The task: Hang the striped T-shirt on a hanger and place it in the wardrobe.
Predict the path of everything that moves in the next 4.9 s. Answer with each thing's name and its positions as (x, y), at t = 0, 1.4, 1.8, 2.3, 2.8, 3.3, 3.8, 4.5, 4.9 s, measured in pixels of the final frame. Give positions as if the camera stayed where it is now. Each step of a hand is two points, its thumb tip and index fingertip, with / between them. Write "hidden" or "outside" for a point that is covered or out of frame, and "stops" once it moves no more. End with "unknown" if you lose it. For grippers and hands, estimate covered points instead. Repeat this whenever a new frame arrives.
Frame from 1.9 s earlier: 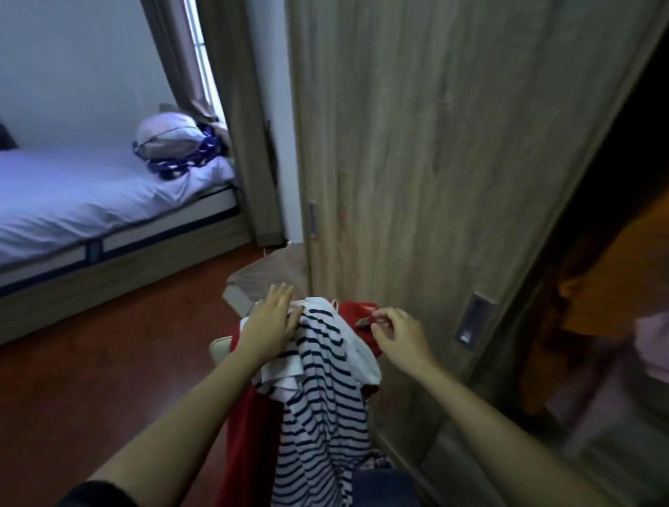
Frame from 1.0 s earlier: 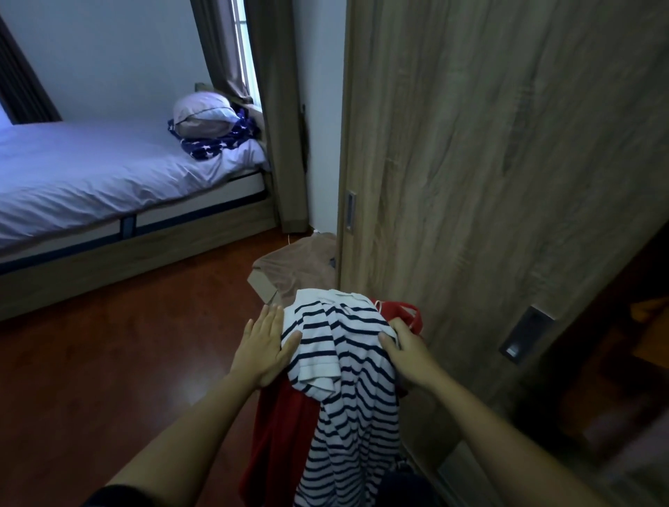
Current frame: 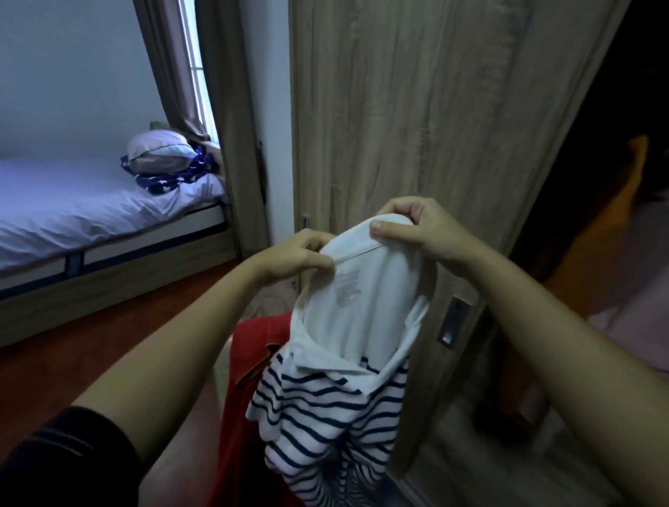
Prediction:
white shirt with dark stripes: (340, 382) outside outside outside outside outside outside outside outside
left hand: (343, 271)/(350, 270) (635, 364)/(654, 372) (627, 337)/(615, 332) outside outside outside outside (584, 332)/(591, 335) (600, 366)/(597, 366)
right hand: (373, 227)/(379, 232) outside outside outside outside outside outside outside outside

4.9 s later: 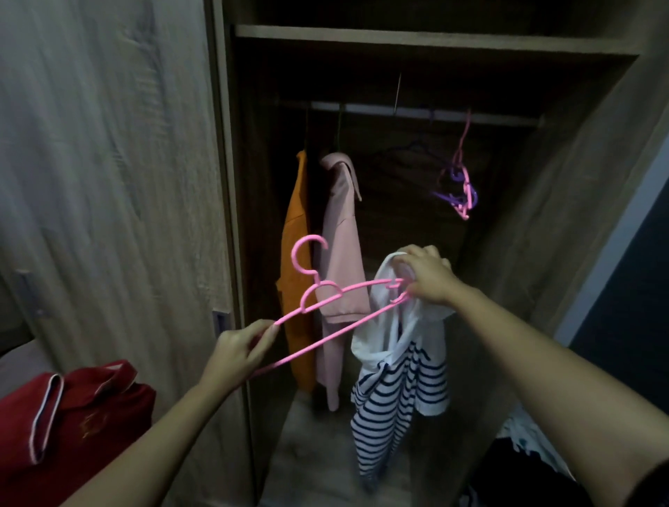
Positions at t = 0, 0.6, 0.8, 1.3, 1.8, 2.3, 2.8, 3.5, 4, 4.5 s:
white shirt with dark stripes: (397, 366) (386, 391) (392, 393) (423, 387) (419, 379) (388, 405) (367, 372) (345, 349) (339, 341) (351, 349)
pink plastic hanger: (329, 308) (366, 295) (371, 292) (375, 299) (403, 272) (392, 290) (380, 256) (298, 235) (349, 224) (374, 224)
left hand: (276, 329)/(282, 330) (312, 310)/(315, 314) (318, 306)/(321, 307) (330, 325)/(328, 305) (342, 373)/(348, 354) (350, 311)/(346, 292) (316, 257)/(305, 261) (240, 255)/(240, 259) (286, 237)/(292, 239) (289, 240)/(276, 250)
right hand: (410, 284)/(391, 261) (418, 257)/(385, 243) (408, 266)/(374, 254) (369, 264)/(380, 260) (417, 238)/(416, 234) (402, 261)/(412, 273) (406, 246)/(417, 214) (475, 250)/(468, 254) (428, 234)/(441, 248) (446, 234)/(441, 248)

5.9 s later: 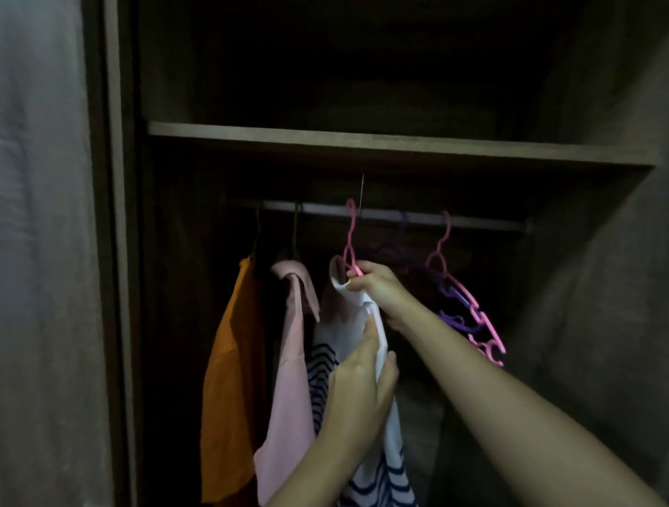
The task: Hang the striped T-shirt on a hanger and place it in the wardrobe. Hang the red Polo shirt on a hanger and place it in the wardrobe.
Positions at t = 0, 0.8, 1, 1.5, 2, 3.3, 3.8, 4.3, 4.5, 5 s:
white shirt with dark stripes: (355, 408) (387, 380) outside stops
pink plastic hanger: (353, 267) (340, 257) stops
left hand: (398, 350)/(373, 299) (374, 322)/(354, 288) (241, 336)/(239, 305) outside outside outside outside outside outside (179, 456)/(165, 473)
right hand: (349, 288)/(346, 276) (356, 259)/(356, 239) (327, 284)/(319, 259) outside outside unknown

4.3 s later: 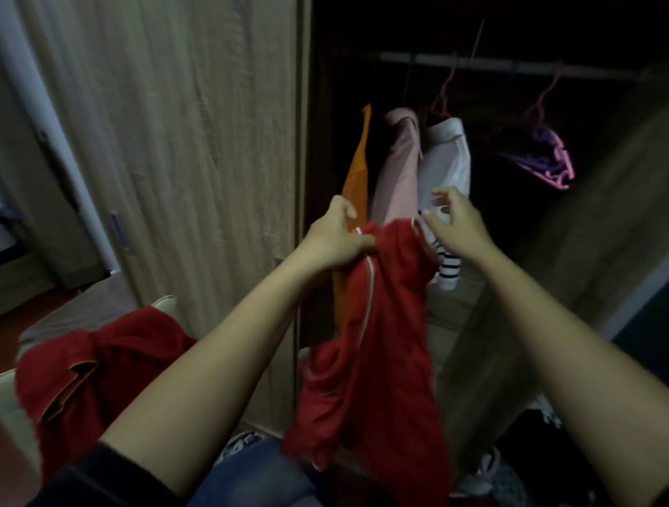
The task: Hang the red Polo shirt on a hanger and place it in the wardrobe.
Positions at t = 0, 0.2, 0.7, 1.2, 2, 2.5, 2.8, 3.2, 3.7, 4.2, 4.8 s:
red polo shirt with white trim: (376, 355) (373, 368) (380, 342) (411, 356) (423, 354) (491, 348) (533, 320) (541, 284) (526, 281) (508, 323) (452, 341)
purple plastic hanger: (535, 155) (535, 155) (535, 155) (535, 155) (535, 155) (535, 155) (535, 155) (538, 153) (507, 115) (495, 149) (398, 243)
left hand: (377, 243)/(354, 223) (412, 219)/(405, 212) (381, 187)/(378, 191) (357, 215)/(358, 217) (393, 220)/(405, 226) (503, 162)/(502, 170) (535, 129)/(539, 140) (543, 128)/(521, 129) (514, 121)/(505, 123) (493, 173)/(488, 172) (346, 277)/(351, 278)
right hand: (425, 211)/(429, 199) (447, 227)/(441, 240) (466, 313)/(456, 304) (462, 279)/(455, 248) (532, 281)/(510, 264) (547, 251)/(524, 225) (575, 244)/(547, 218) (585, 226)/(559, 201) (572, 220)/(550, 195) (547, 255)/(530, 225) (503, 262)/(496, 229)

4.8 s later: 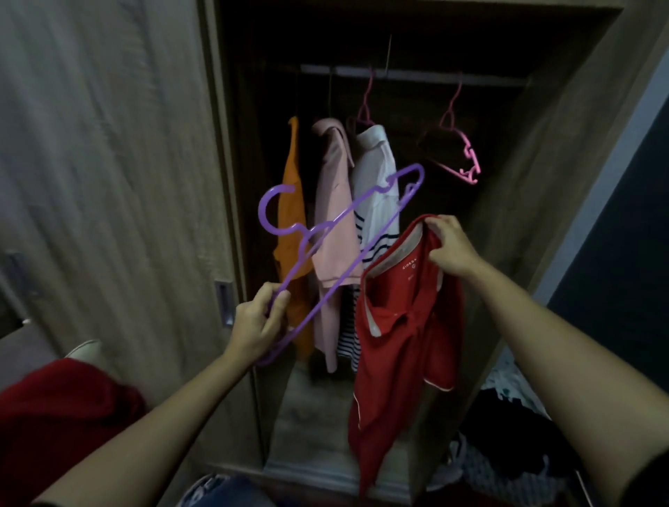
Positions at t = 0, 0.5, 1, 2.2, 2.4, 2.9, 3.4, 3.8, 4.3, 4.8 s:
red polo shirt with white trim: (402, 340) (386, 327) (378, 345) (378, 360) (373, 348) (351, 338) (345, 336) (349, 326) (347, 334) (414, 312)
purple plastic hanger: (334, 251) (323, 280) (337, 255) (377, 254) (397, 244) (355, 224) (365, 230) (365, 207) (394, 214) (431, 172)
left hand: (285, 293)/(291, 293) (275, 302)/(282, 302) (287, 271)/(292, 271) (335, 247)/(336, 244) (329, 249)/(318, 229) (286, 232)/(294, 220) (299, 235)/(314, 213) (287, 218)/(298, 185) (334, 248)/(339, 204) (438, 253)/(426, 199)
right hand: (437, 257)/(428, 227) (405, 239)/(383, 201) (340, 229)/(350, 216) (391, 244)/(403, 243) (412, 230)/(415, 229) (463, 262)/(459, 248) (424, 247)/(421, 250) (428, 225)/(438, 196) (360, 209)/(363, 213) (405, 199)/(409, 188)

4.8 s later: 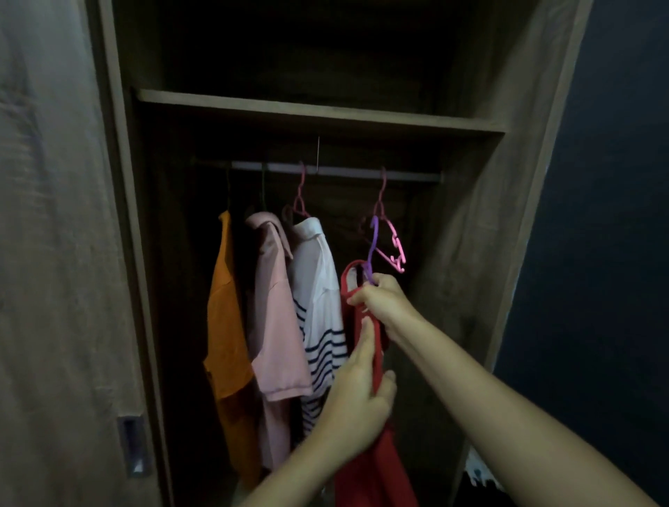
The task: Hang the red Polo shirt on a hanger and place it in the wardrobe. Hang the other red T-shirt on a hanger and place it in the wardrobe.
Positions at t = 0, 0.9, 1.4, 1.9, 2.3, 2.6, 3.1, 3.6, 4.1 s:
red polo shirt with white trim: (371, 439) (347, 282) (345, 285) (349, 286) (330, 438) stops
purple plastic hanger: (370, 272) (347, 203) (344, 207) (350, 199) hidden hidden hidden hidden hidden
left hand: (389, 369)/(368, 307) (371, 280)/(360, 241) (369, 276)/(363, 240) (381, 284)/(365, 253) (232, 346)/(214, 328) outside outside outside outside
right hand: (347, 302)/(350, 289) (337, 207)/(333, 211) (340, 221)/(338, 222) (343, 207)/(344, 194) (279, 278)/(268, 263) (62, 473)/(51, 456) outside outside (28, 459)/outside

